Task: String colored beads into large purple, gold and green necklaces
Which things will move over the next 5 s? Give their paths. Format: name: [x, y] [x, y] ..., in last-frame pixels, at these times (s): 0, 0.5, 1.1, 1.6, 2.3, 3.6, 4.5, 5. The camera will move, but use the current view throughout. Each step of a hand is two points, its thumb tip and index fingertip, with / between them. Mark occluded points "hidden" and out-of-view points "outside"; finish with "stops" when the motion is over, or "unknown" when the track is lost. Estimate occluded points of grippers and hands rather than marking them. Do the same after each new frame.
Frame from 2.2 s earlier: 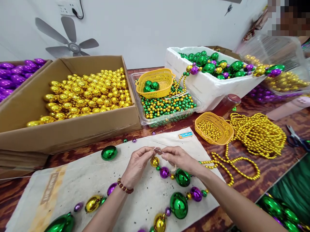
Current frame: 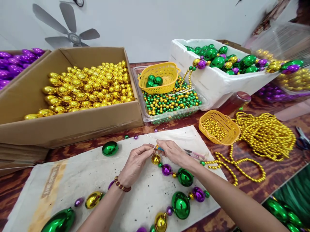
pink thread snips: [196, 155] [196, 155] [196, 155] [196, 155] [196, 155] [196, 155] [190, 153] [191, 146]
blue lighter: [159, 149] [160, 149] [160, 149] [160, 149] [156, 145] hidden [184, 138] [184, 138]
left hand: [154, 150]/[157, 153] [154, 150]/[158, 152] [154, 151]/[157, 152] [154, 151]/[158, 152] [152, 147]/[154, 148] [153, 146]/[153, 145] [152, 149]/[155, 149] [59, 172]/[64, 165]
right hand: [158, 142]/[160, 153] [159, 141]/[161, 153] [159, 142]/[160, 152] [159, 142]/[159, 151] [155, 138]/[156, 146] [158, 133]/[157, 140] [194, 150]/[195, 151] [193, 146]/[193, 148]

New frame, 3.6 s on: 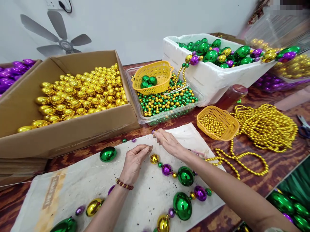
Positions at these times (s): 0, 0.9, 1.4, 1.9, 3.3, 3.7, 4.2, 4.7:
pink thread snips: [198, 154] [189, 153] [189, 146] [166, 154] [161, 155] [183, 154] [187, 150] [193, 152]
left hand: [150, 148]/[151, 147] [150, 151]/[152, 151] [57, 182]/[62, 175] [39, 192]/[47, 181] [37, 202]/[47, 190] [64, 183]/[67, 183] unknown
right hand: [154, 134]/[154, 142] [193, 149]/[194, 150] [191, 145]/[193, 146] [162, 159]/[160, 152] [168, 160]/[164, 150] [186, 156]/[184, 151] [192, 150]/[189, 148] [120, 185]/[108, 166]

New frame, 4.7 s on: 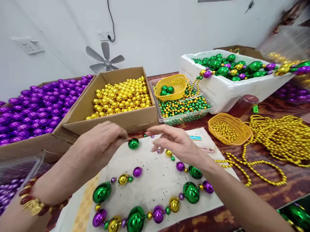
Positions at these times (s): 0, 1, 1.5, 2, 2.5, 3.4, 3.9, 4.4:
long thin beading needle with thread: [136, 137] hidden hidden hidden [137, 142] [147, 158] stops
left hand: [124, 142]/[123, 143] [179, 140]/[181, 141] [180, 141]/[181, 142] [177, 128]/[179, 128] [134, 150]/[137, 144] [145, 160]/[149, 155] stops
right hand: [159, 141]/[151, 134] [194, 48]/[193, 53] unknown

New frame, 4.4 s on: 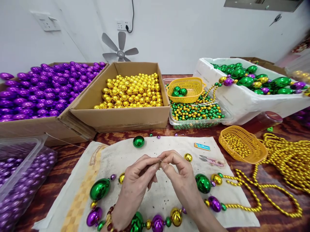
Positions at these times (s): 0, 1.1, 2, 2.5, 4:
long thin beading needle with thread: [160, 162] [162, 162] [163, 162] [163, 164] [166, 158]
right hand: [165, 164]/[164, 170] [166, 165]/[165, 170] [168, 161]/[165, 165] [168, 165]/[167, 172] [199, 141]/[197, 144]

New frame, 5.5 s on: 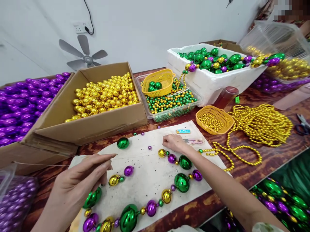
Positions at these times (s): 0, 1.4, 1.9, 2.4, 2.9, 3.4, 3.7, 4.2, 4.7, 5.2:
small light purple bead: [150, 148] [150, 148] [150, 147] [150, 147] [126, 147] [115, 146] [118, 145] [152, 141] [149, 147] [147, 153]
long thin beading needle with thread: [68, 165] [113, 114] [117, 99] [139, 107] [141, 149] [136, 154] [137, 154] [143, 130] [143, 136] [141, 141]
right hand: [165, 143]/[165, 144] [140, 120]/[138, 123] [145, 121]/[144, 120] [155, 124]/[154, 125] [156, 151]/[154, 153] [153, 161]/[150, 165] [153, 161]/[151, 165] [154, 144]/[154, 145] [152, 152]/[151, 152] [150, 156]/[149, 158]

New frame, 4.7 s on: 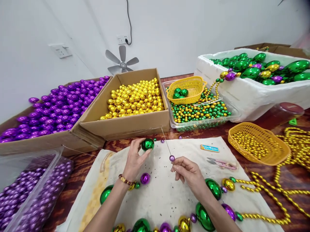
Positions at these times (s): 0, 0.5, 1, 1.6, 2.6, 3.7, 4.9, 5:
large green oval bead: [148, 145] [147, 149] [131, 142] [132, 143] [151, 165] [164, 163] stops
small light purple bead: [172, 158] [169, 165] [161, 181] [158, 181] [155, 178] hidden [189, 168] [189, 167]
long thin beading needle with thread: [167, 145] [164, 150] [154, 165] [150, 164] [147, 151] [157, 148] stops
left hand: [151, 150]/[147, 140] [151, 157]/[145, 142] [127, 145]/[126, 133] [124, 146]/[126, 133] [140, 174]/[140, 151] [184, 119]/[186, 121] [186, 132]/[187, 133] [182, 137]/[185, 138]
right hand: [175, 165]/[174, 165] [173, 170]/[171, 172] [169, 185]/[167, 190] [165, 185]/[164, 191] [161, 180]/[160, 184] [174, 171]/[172, 175] [181, 171]/[176, 175] [181, 171]/[177, 175]

